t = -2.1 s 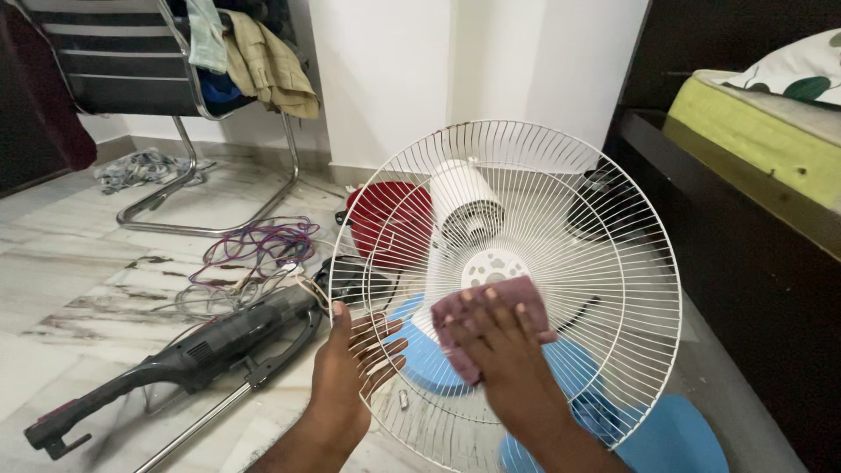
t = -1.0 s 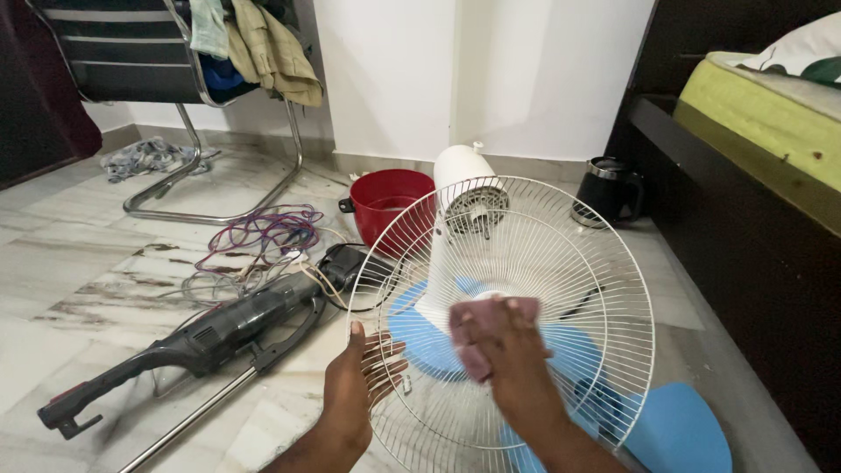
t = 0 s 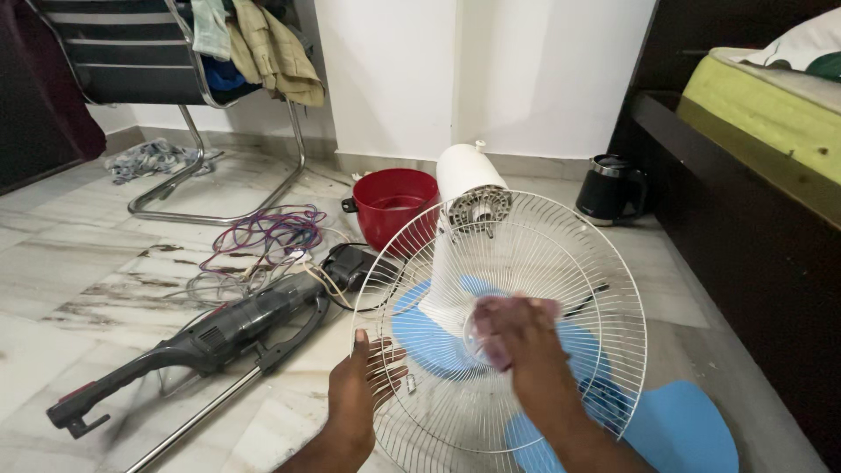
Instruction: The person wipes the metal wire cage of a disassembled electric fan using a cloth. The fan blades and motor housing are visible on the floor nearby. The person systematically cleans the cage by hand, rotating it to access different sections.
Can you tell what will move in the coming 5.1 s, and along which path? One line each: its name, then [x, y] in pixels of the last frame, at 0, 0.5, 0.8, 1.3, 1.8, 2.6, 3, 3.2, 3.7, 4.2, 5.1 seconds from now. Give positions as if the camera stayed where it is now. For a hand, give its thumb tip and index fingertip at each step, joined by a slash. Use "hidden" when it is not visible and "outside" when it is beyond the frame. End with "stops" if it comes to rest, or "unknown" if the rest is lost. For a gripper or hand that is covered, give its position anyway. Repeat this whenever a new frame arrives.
white wire fan cage: [497, 330] [494, 332] [490, 333] [500, 338] [501, 334] [504, 332] [503, 327] [506, 330] [500, 332] [516, 332] [502, 329]
mauve cleaning cloth: [509, 327] [474, 349] [523, 329] [449, 355] [514, 312] [554, 292] [488, 338] [507, 321] [526, 295] [482, 333] [453, 353]
left hand: [358, 335]/[389, 347] [364, 342]/[392, 356] [371, 347]/[388, 356] [382, 356]/[393, 362] [389, 363]/[393, 368] [442, 380]/[455, 336] [450, 392]/[457, 338] [434, 393]/[457, 340] [411, 263]/[398, 219] [448, 320]/[459, 252] [449, 270]/[466, 218]
right hand: [522, 348]/[493, 308] [488, 382]/[443, 340] [531, 351]/[510, 308] [456, 385]/[432, 366] [520, 343]/[503, 317] [560, 324]/[541, 282] [487, 371]/[462, 331] [514, 350]/[490, 325] [525, 314]/[515, 274] [495, 360]/[459, 327] [458, 386]/[418, 361]

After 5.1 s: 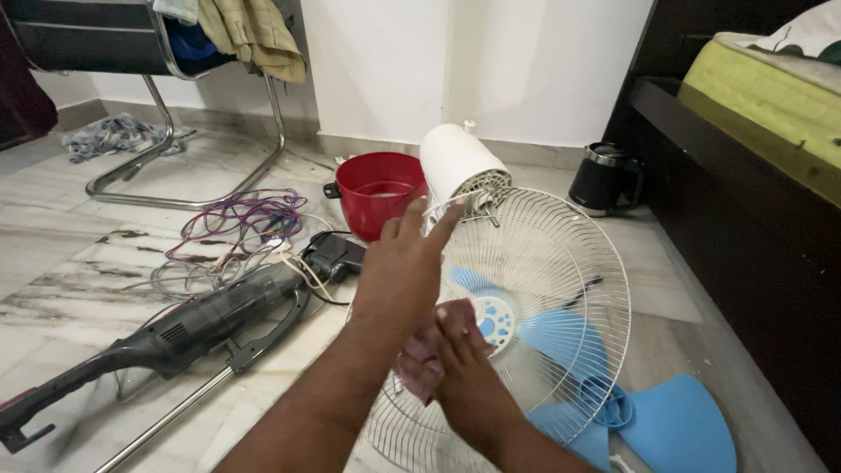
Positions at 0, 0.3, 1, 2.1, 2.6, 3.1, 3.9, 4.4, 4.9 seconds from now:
mauve cleaning cloth: [438, 347] [476, 318] [415, 370] [506, 317] [504, 305] [492, 288] [428, 320] [549, 259] [471, 270]
left hand: [435, 259]/[455, 202] [411, 279]/[415, 210] [423, 245]/[412, 204] [376, 227]/[384, 230] [382, 279]/[373, 221] [373, 266]/[376, 251] [371, 259]/[381, 251] stops
right hand: [442, 382]/[400, 356] [501, 337]/[464, 296] [419, 409]/[401, 376] [498, 342]/[482, 302] [482, 315]/[470, 312] [481, 335]/[451, 304] [442, 371]/[413, 338] [525, 296]/[528, 253] [473, 321]/[467, 283]

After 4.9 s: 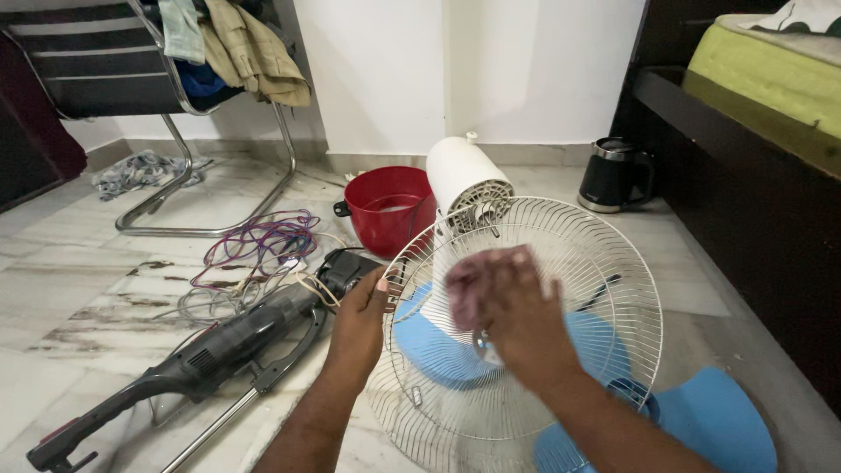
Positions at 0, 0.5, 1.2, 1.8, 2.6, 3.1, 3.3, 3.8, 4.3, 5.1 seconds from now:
mauve cleaning cloth: [486, 284] [474, 300] [505, 308] [553, 291] [555, 296] [512, 300] [487, 330] [477, 270] [434, 357] [449, 401]
right hand: [492, 335]/[484, 297] [452, 358]/[440, 299] [477, 364]/[478, 314] [528, 335]/[542, 274] [525, 339]/[549, 273] [508, 308]/[519, 275] [490, 316]/[483, 312] [466, 302]/[464, 247] [448, 400]/[401, 361] [450, 465]/[426, 423]

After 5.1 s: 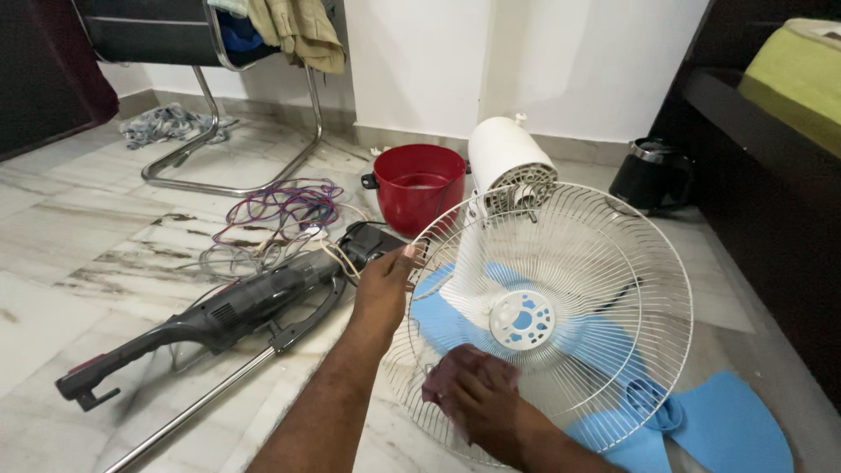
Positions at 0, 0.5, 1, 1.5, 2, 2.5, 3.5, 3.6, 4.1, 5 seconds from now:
mauve cleaning cloth: [467, 378] [523, 293] [514, 335] [505, 333] [564, 304] [472, 395] [521, 388] [552, 380] [545, 401] [532, 395]
left hand: [410, 249]/[420, 250] [412, 249]/[421, 250] [411, 251]/[420, 251] [409, 250]/[421, 250] [411, 249]/[420, 249] [409, 250]/[419, 250] [411, 251]/[417, 250] [413, 252]/[417, 251] [418, 253]/[423, 251] [421, 267]/[422, 247]
right hand: [462, 439]/[442, 396] [524, 313]/[506, 279] [503, 377]/[494, 351] [497, 344]/[497, 325] [554, 330]/[566, 288] [471, 417]/[451, 398] [521, 405]/[513, 391] [550, 391]/[542, 373] [538, 378]/[536, 358] [539, 356]/[539, 352]

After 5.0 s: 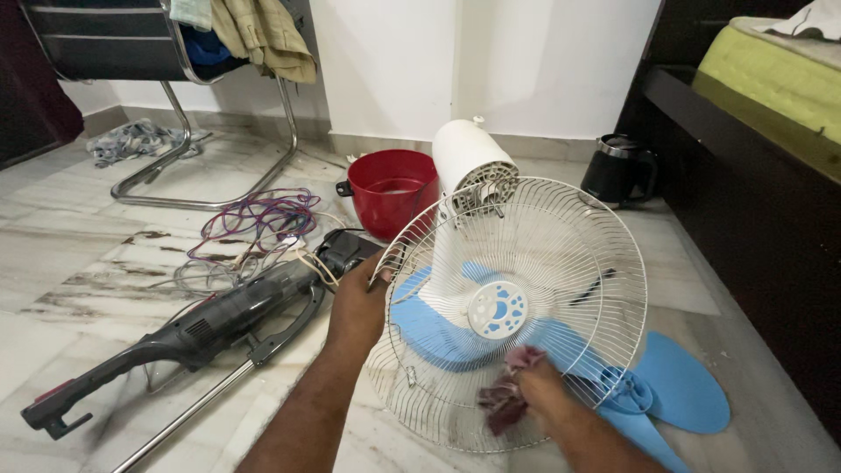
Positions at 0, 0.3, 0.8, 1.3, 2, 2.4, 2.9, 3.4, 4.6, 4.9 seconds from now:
mauve cleaning cloth: [510, 390] [549, 352] [458, 354] [560, 308] [551, 314] [507, 325] [569, 301] [501, 296] [491, 290] [563, 263]
left hand: [389, 270]/[391, 250] [385, 277]/[392, 249] [385, 281]/[391, 250] [381, 283]/[388, 248] [380, 282]/[386, 249] [385, 279]/[389, 249] [385, 279]/[389, 248] [406, 281]/[440, 220] [407, 303]/[428, 246] [388, 307]/[397, 241]
right hand: [515, 351]/[515, 348] [563, 324]/[559, 323] [469, 371]/[441, 347] [561, 323]/[553, 299] [548, 317]/[540, 310] [506, 349]/[505, 309] [565, 314]/[574, 291] [503, 337]/[470, 294] [510, 327]/[465, 290] [558, 297]/[542, 250]

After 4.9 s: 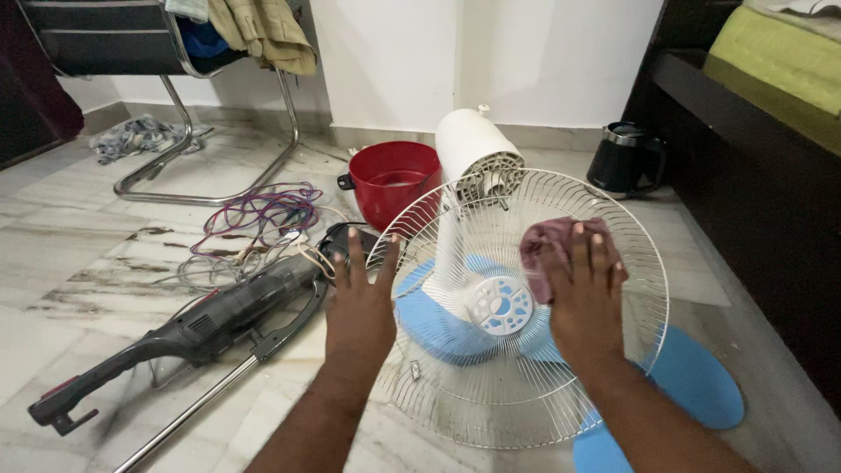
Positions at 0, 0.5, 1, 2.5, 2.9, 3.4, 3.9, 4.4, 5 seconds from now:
mauve cleaning cloth: [566, 256] [515, 284] [507, 292] [511, 327] [505, 305] [474, 326] [492, 339] [548, 281] [502, 313]
left hand: [388, 303]/[396, 236] [402, 312]/[394, 240] [416, 350]/[445, 290] [429, 384]/[436, 322] [416, 386]/[439, 321] [425, 384]/[436, 324] [429, 386]/[438, 324] [424, 390]/[444, 326] [420, 323]/[424, 276]
right hand: [561, 291]/[545, 244] [503, 333]/[476, 280] [510, 332]/[489, 281] [488, 373]/[493, 315] [496, 348]/[500, 293] [459, 373]/[453, 313] [468, 382]/[464, 321] [515, 315]/[546, 257] [485, 347]/[499, 290]

